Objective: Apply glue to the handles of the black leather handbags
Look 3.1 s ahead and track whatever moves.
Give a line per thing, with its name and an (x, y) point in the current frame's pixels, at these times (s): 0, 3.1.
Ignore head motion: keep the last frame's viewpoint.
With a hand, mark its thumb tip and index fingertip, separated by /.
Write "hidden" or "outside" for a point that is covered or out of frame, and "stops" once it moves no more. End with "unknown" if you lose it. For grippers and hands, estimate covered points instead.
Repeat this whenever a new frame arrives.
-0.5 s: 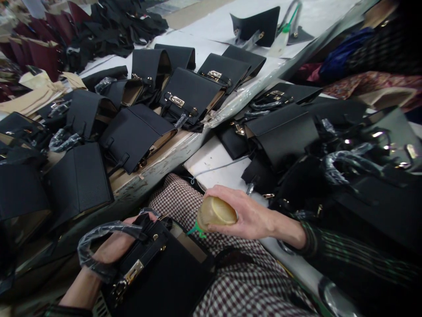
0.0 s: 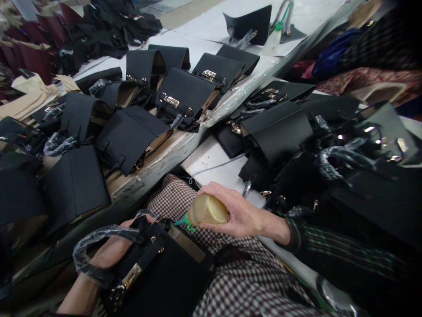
yellow glue bottle with green nozzle: (206, 211) (233, 198)
black leather handbag with plastic-wrapped handles: (158, 273) (146, 260)
left hand: (150, 222)/(157, 222) (125, 257)/(130, 242)
right hand: (200, 229)/(198, 197) (229, 203)/(228, 186)

